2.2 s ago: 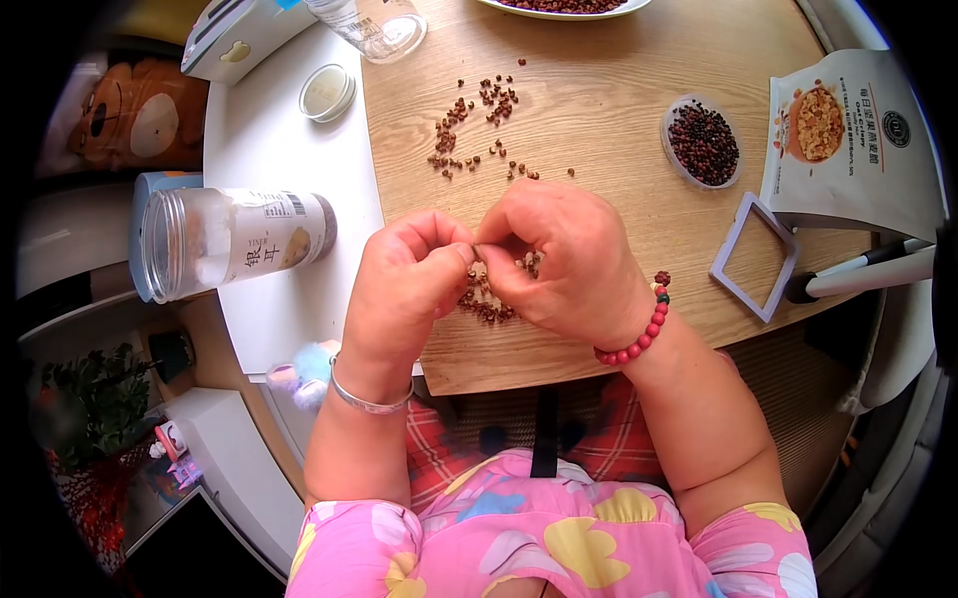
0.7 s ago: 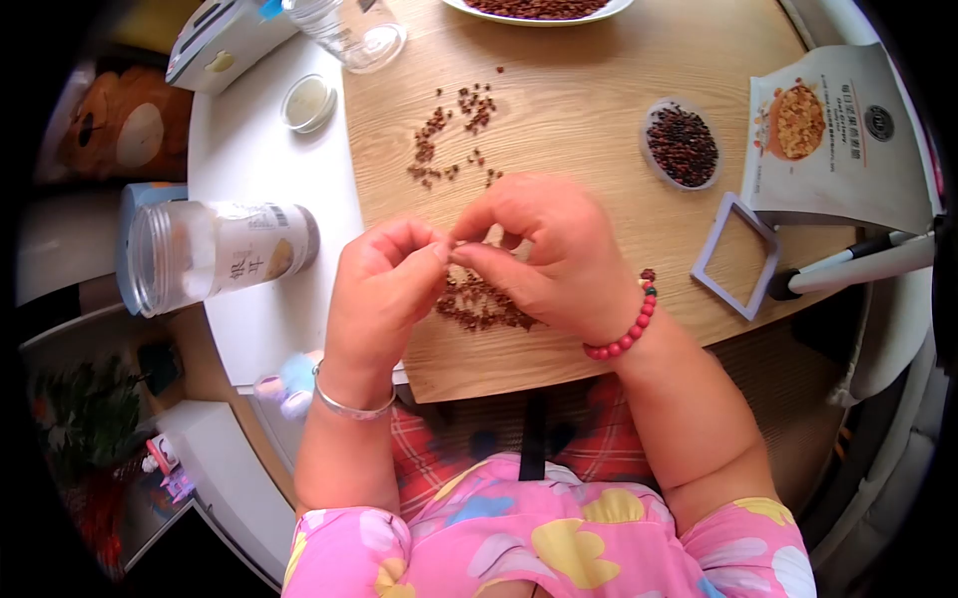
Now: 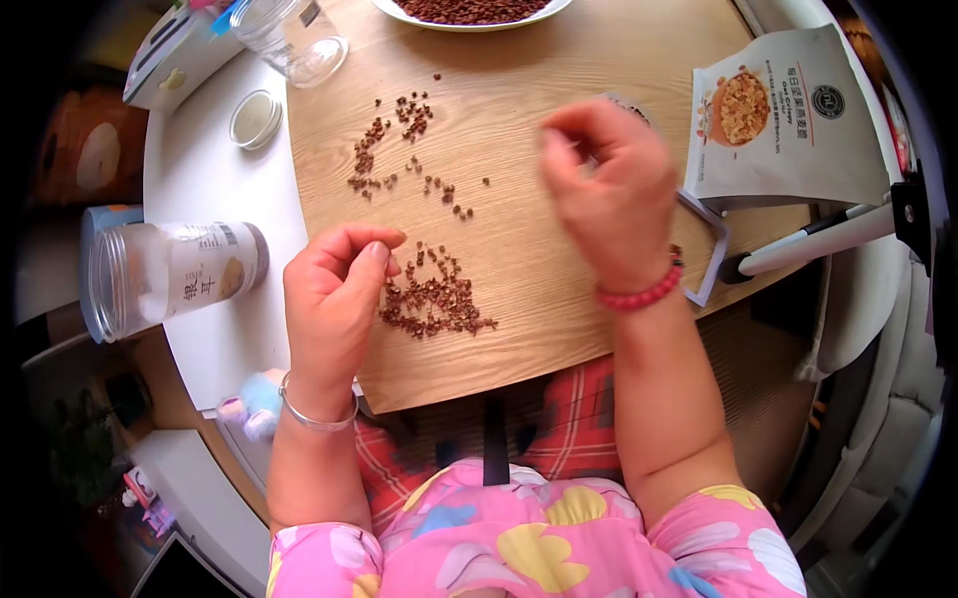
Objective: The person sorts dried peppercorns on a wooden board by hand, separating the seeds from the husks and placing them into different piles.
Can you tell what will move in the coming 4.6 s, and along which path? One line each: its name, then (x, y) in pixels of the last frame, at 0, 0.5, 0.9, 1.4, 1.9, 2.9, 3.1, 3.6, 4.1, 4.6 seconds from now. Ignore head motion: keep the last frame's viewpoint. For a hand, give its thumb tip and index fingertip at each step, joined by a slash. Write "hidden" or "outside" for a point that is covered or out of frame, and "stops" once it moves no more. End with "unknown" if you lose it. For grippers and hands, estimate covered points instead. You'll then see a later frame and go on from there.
dried peppercorn: (485, 181) (485, 181) (479, 181) (386, 234) (387, 242) hidden hidden hidden hidden hidden
dried peppercorn: hidden hidden hidden hidden hidden (464, 210) (464, 211) (410, 239) (397, 246) (394, 248)
left hand: (382, 242)/(397, 235) (377, 247)/(389, 237) (385, 249)/(396, 239) (378, 245)/(387, 245) (377, 244)/(386, 248) (403, 262)/(398, 270) (400, 260)/(396, 269) (396, 255)/(402, 255) (390, 252)/(392, 252) (389, 253)/(389, 252)
right hand: (549, 138)/(547, 144) (575, 137)/(574, 131) (493, 180)/(495, 175) (397, 231)/(391, 231) (398, 237)/(394, 237) (481, 205)/(477, 201) (480, 209)/(477, 204) (420, 241)/(423, 231) (409, 250)/(409, 244) (410, 252)/(410, 243)

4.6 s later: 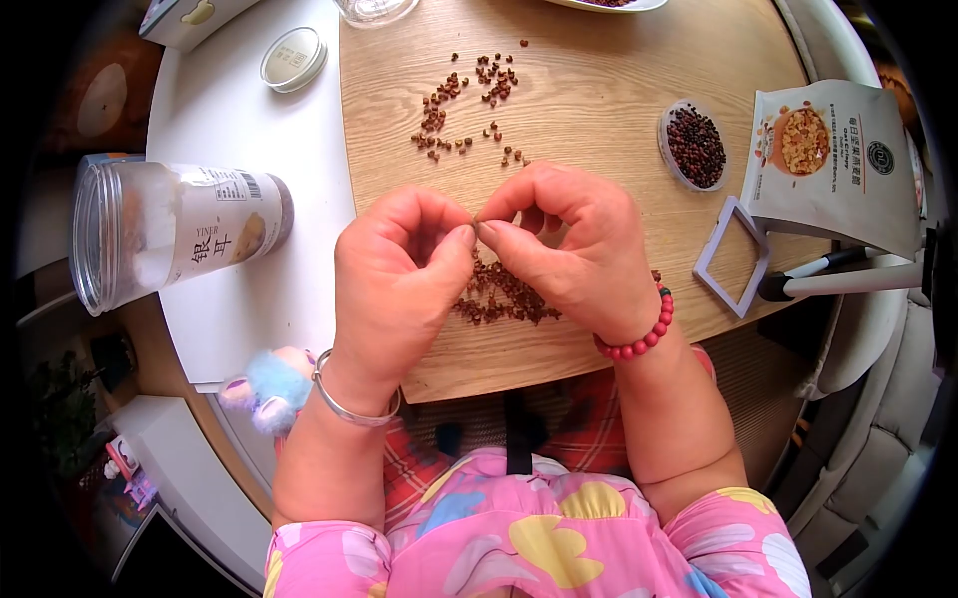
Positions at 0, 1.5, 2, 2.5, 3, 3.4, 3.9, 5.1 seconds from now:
dried peppercorn: hidden hidden (536, 188) (536, 188) (484, 213) (484, 216) stops
left hand: (469, 228)/(469, 227) (455, 229)/(454, 216) (426, 209)/(426, 196) (474, 246)/(493, 221) (475, 221)/(482, 210) (472, 221)/(474, 209) (475, 224)/(475, 208) (462, 231)/(459, 218)
right hand: (493, 230)/(494, 220) (498, 227)/(502, 225) (558, 212)/(554, 210) (562, 187)/(564, 181) (505, 215)/(499, 202) (495, 222)/(487, 204) (495, 218)/(487, 208) (490, 223)/(486, 212)

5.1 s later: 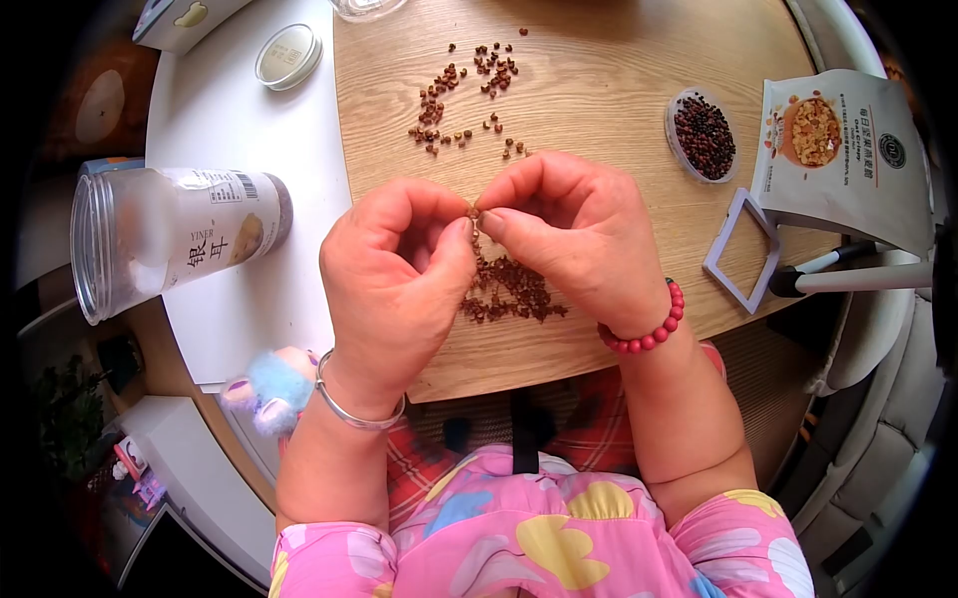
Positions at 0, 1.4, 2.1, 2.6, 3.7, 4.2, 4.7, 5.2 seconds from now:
left hand: (459, 227)/(455, 213) (466, 222)/(462, 207) (463, 226)/(463, 211) (469, 224)/(466, 214) (473, 210)/(472, 219) unknown
right hand: (487, 219)/(483, 207) (497, 216)/(490, 206) (496, 220)/(493, 213) (496, 225)/(497, 216) (501, 217)/(500, 214) (501, 208)/(506, 210) (503, 205)/(505, 201) (496, 214)/(496, 206)

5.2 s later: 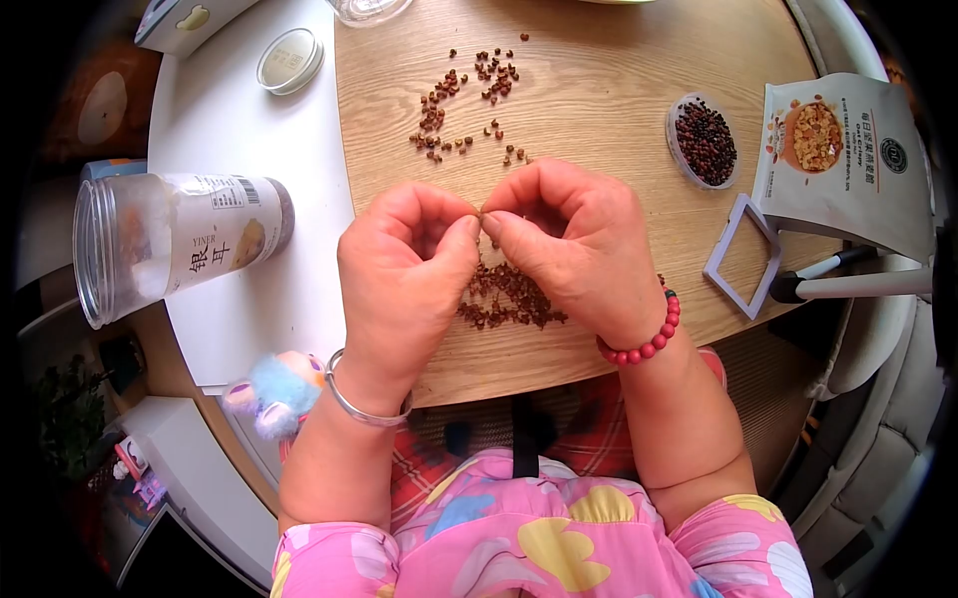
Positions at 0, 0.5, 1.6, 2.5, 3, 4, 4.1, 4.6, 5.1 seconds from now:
dried peppercorn: (481, 215) (483, 219) (485, 221) (457, 208) (457, 208) hidden hidden hidden hidden
left hand: (471, 222)/(468, 215) (474, 222)/(470, 220) (473, 217)/(471, 224) (450, 205)/(451, 207) (450, 203)/(447, 203) (446, 238)/(449, 235) (449, 244)/(451, 236) (467, 231)/(471, 224) (475, 208)/(480, 213)
right hand: (496, 222)/(497, 214) (497, 223)/(496, 219) (499, 223)/(497, 219) (508, 207)/(513, 201) (513, 211)/(515, 207) (563, 194)/(557, 189) (558, 199)/(553, 192) (532, 204)/(535, 201) (504, 210)/(505, 202)

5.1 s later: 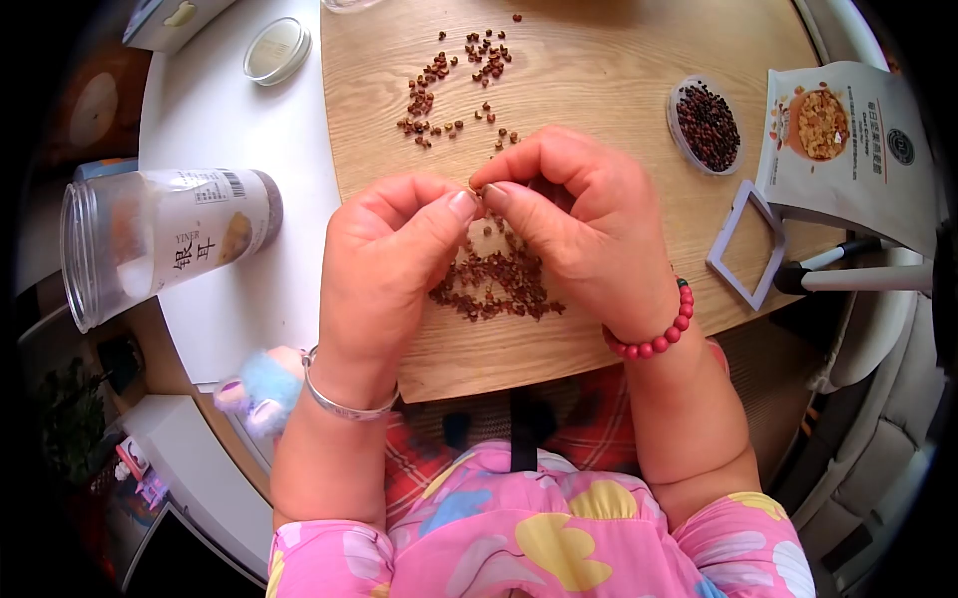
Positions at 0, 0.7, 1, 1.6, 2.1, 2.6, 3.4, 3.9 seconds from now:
dried peppercorn: (479, 193) (469, 203) (471, 199) (467, 203) (470, 200) (472, 212) (478, 225) (478, 216)
left hand: (464, 194)/(470, 199) (448, 194)/(458, 212) (445, 194)/(453, 213) (448, 203)/(457, 196) (454, 198)/(464, 200) (463, 208)/(464, 213) (468, 222)/(471, 233) (463, 208)/(464, 221)
right hand: (495, 196)/(496, 187) (491, 206)/(480, 197) (491, 205)/(480, 197) (491, 208)/(484, 200) (495, 207)/(490, 191) (495, 213)/(499, 205) (501, 233)/(501, 221) (492, 223)/(487, 214)

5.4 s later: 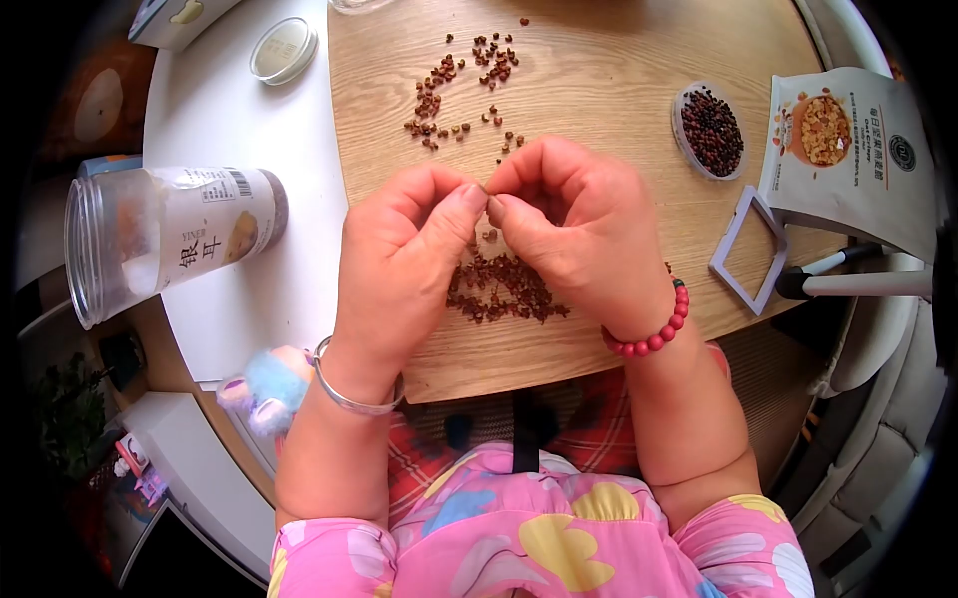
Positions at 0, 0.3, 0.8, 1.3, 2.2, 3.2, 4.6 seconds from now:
dried peppercorn: hidden (511, 206) (511, 206) (492, 211) hidden hidden hidden
left hand: (484, 193)/(487, 197) (459, 186)/(460, 189) (453, 184)/(455, 179) (474, 207)/(458, 161) (457, 207)/(467, 184) (475, 224)/(482, 213) (448, 221)/(462, 207)
right hand: (503, 198)/(501, 195) (559, 188)/(552, 179) (544, 210)/(530, 203) (505, 221)/(507, 202) (709, 106)/(707, 95) (542, 216)/(536, 212) (571, 184)/(563, 175)

